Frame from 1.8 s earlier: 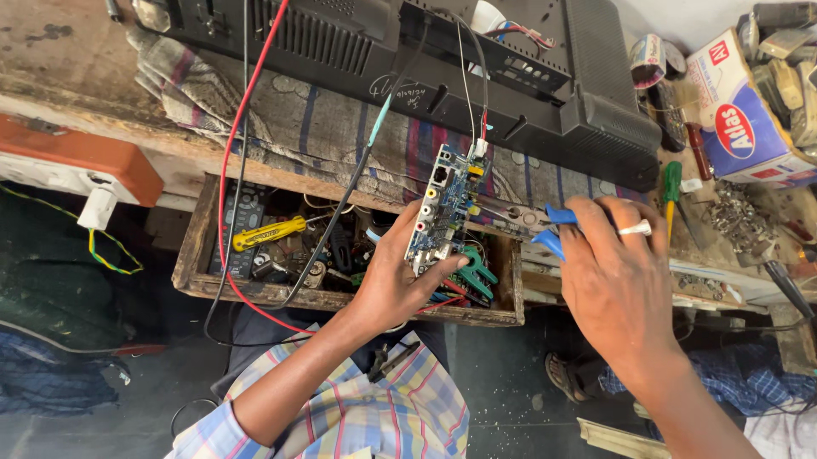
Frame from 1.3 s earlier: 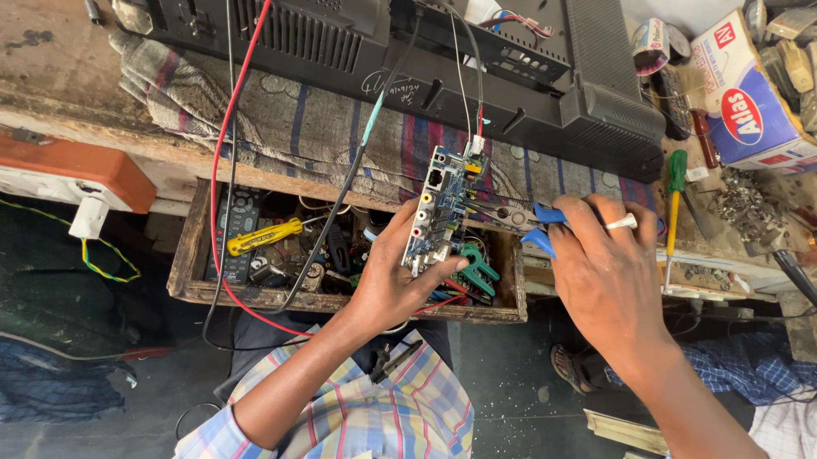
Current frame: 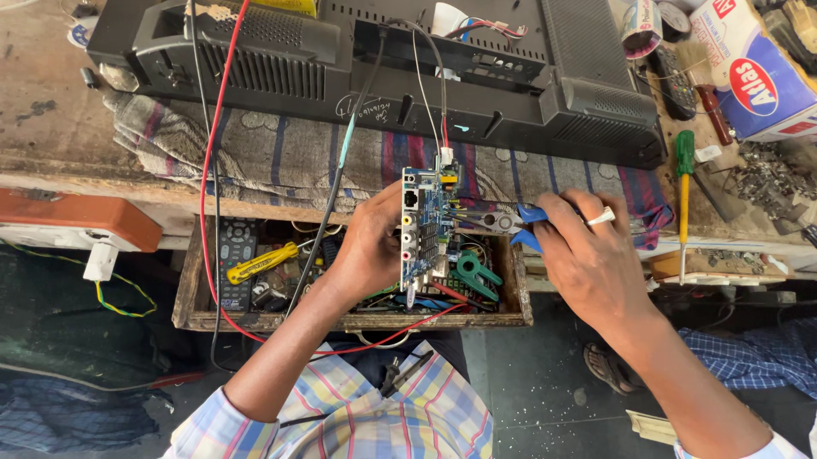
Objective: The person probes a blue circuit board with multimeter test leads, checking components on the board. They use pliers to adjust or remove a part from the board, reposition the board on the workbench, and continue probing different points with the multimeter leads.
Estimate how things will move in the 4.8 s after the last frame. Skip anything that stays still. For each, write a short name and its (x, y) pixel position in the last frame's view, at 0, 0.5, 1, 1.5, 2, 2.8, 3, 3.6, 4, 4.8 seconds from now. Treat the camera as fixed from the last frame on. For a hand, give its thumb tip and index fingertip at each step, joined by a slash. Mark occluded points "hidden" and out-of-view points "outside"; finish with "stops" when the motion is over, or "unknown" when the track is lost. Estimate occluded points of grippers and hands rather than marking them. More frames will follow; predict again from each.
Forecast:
left hand: (439, 244)/(441, 198) (442, 244)/(445, 197) (444, 246)/(446, 197) (443, 243)/(445, 198) (445, 242)/(447, 199) (432, 234)/(448, 205) (438, 239)/(447, 201) (443, 242)/(451, 198) (441, 241)/(449, 198) (424, 229)/(452, 199)
right hand: (542, 238)/(542, 225) (546, 237)/(545, 222) (549, 241)/(544, 225) (537, 242)/(537, 227) (551, 242)/(544, 229) (550, 250)/(555, 250) (549, 239)/(556, 242) (554, 247)/(549, 237) (546, 254)/(542, 245) (550, 266)/(548, 253)

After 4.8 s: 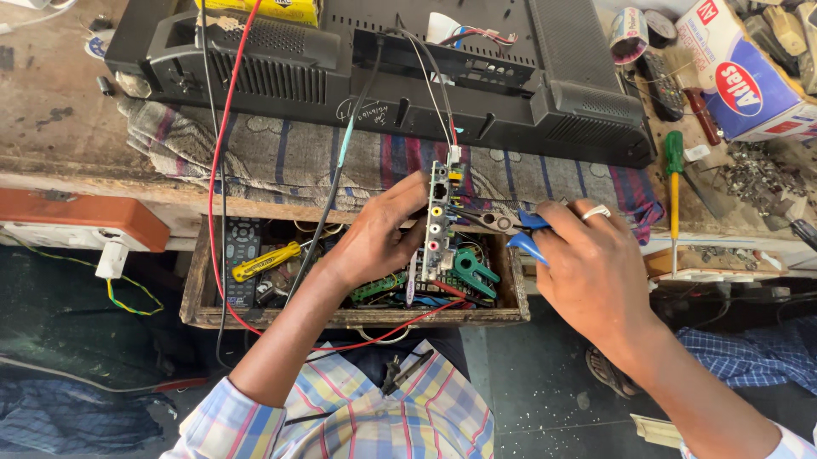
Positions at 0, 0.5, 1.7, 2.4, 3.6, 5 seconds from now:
blue circuit board: (440, 219) (438, 230) (434, 199) (430, 192) (431, 206) (477, 193)
blue-handled pliers: (508, 223) (508, 224) (507, 213) (505, 212) (475, 246) (499, 234)
left hand: (422, 224)/(449, 193) (422, 224)/(443, 205) (433, 234)/(437, 209) (431, 238)/(441, 198) (414, 220)/(438, 205) (374, 199)/(369, 182)
right hand: (545, 258)/(542, 245) (545, 252)/(541, 238) (543, 232)/(543, 226) (537, 230)/(541, 222) (429, 257)/(458, 229) (454, 241)/(468, 242)

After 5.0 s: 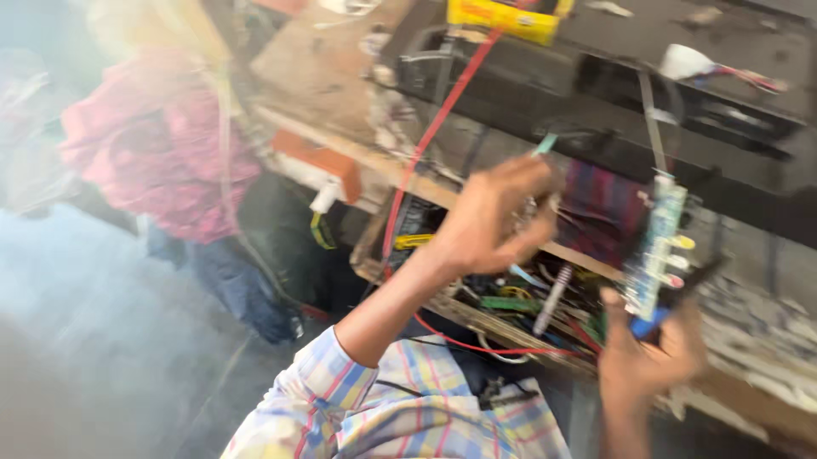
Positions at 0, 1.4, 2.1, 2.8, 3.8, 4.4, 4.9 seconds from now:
blue circuit board: (657, 249) (571, 248) (585, 242) (604, 235) (605, 229) (601, 230) (597, 231)
blue-handled pliers: (670, 303) (633, 297) (628, 285) (680, 283) (725, 221) (724, 223) (719, 224)
left hand: (542, 217)/(543, 199) (565, 226)/(591, 215) (588, 210)/(602, 199) (624, 189)/(622, 189) (634, 184)/(630, 190) (632, 192)/(627, 191) (628, 204)/(621, 191)
right hand: (607, 291)/(625, 298) (599, 297)/(623, 276) (593, 300)/(616, 280) (645, 291)/(676, 293) (784, 270)/(782, 239) (788, 277)/(774, 248) (780, 278)/(774, 248)

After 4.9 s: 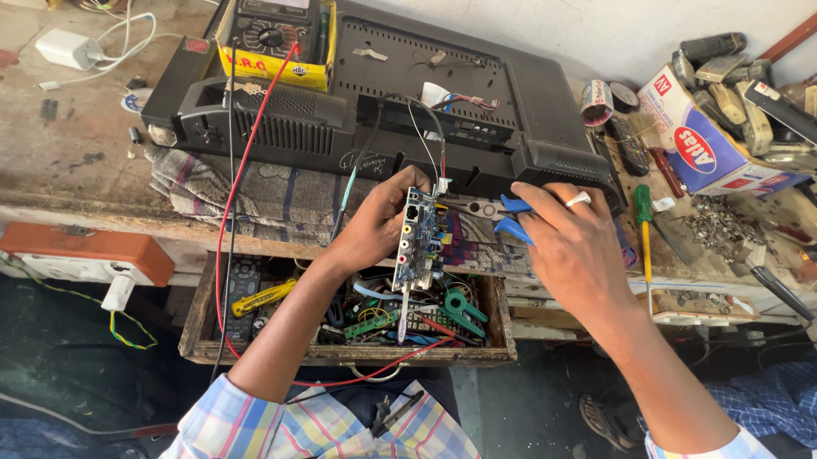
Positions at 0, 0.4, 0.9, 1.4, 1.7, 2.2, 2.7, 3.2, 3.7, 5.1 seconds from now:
blue-handled pliers: (493, 212) (492, 213) (495, 212) (490, 212) (490, 212) (489, 213) (490, 219) (490, 220) stops
left hand: (434, 213)/(427, 204) (432, 210)/(426, 205) (430, 211)/(421, 205) (430, 211)/(421, 203) (429, 214)/(422, 206) (428, 214)/(422, 204) (431, 213)/(424, 206) (428, 215)/(426, 207) (424, 219)/(425, 206) (427, 232)/(420, 214)
right hand: (534, 239)/(525, 220) (528, 236)/(525, 222) (534, 237)/(528, 216) (533, 239)/(524, 221) (533, 238)/(523, 221) (531, 238)/(523, 221) (523, 247)/(528, 235) (501, 248)/(525, 242) (525, 254)/(525, 244) (519, 252)/(524, 244)

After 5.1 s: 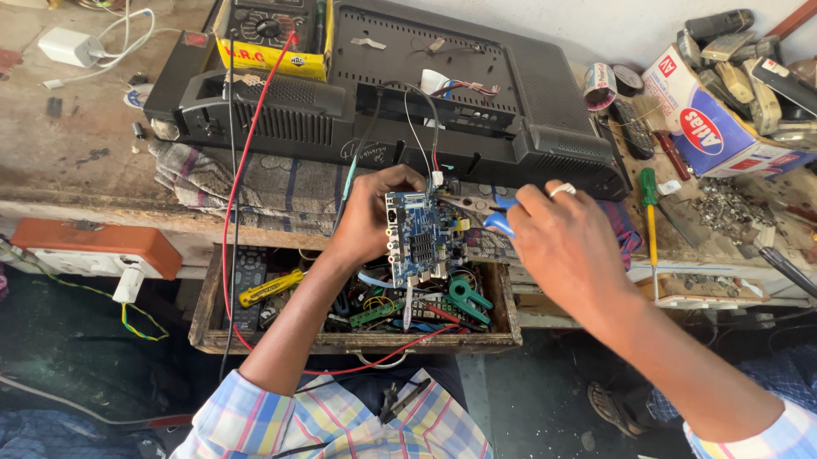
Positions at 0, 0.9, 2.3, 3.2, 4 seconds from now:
blue-handled pliers: (486, 207) (487, 194) (467, 185) (469, 187) (482, 194)
left hand: (430, 218)/(423, 200) (429, 204)/(429, 185) stops
right hand: (522, 235)/(527, 227) (527, 203)/(522, 192) (488, 202)/(500, 167) (490, 208)/(483, 154) (501, 222)/(491, 160)

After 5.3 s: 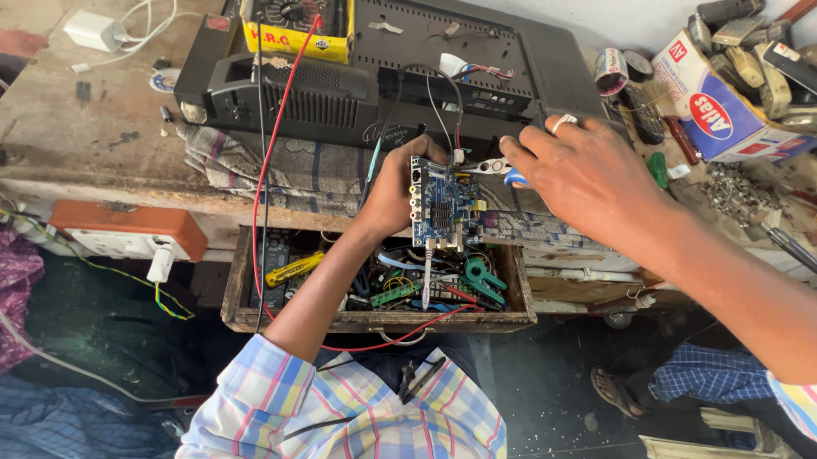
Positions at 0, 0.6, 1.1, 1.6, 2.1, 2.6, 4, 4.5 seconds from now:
blue circuit board: (444, 205) (439, 206) (438, 206) (438, 206) (441, 205) (501, 177) (519, 168) (518, 169)
blue-handled pliers: (499, 167) (503, 167) (505, 181) (539, 190) (450, 256) (524, 226) (552, 207) (550, 208)
left hand: (449, 189)/(440, 172) (444, 180)/(444, 168) (443, 187)/(443, 168) (439, 187)/(444, 168) (441, 187)/(448, 171) (468, 169)/(467, 157) (482, 161)/(476, 150) (482, 151)/(479, 141)
right hand: (539, 178)/(509, 137) (542, 184)/(510, 143) (542, 196)/(515, 147) (533, 213)/(547, 170) (455, 271)/(470, 236) (497, 230)/(515, 228) (521, 212)/(528, 207) (520, 214)/(525, 212)

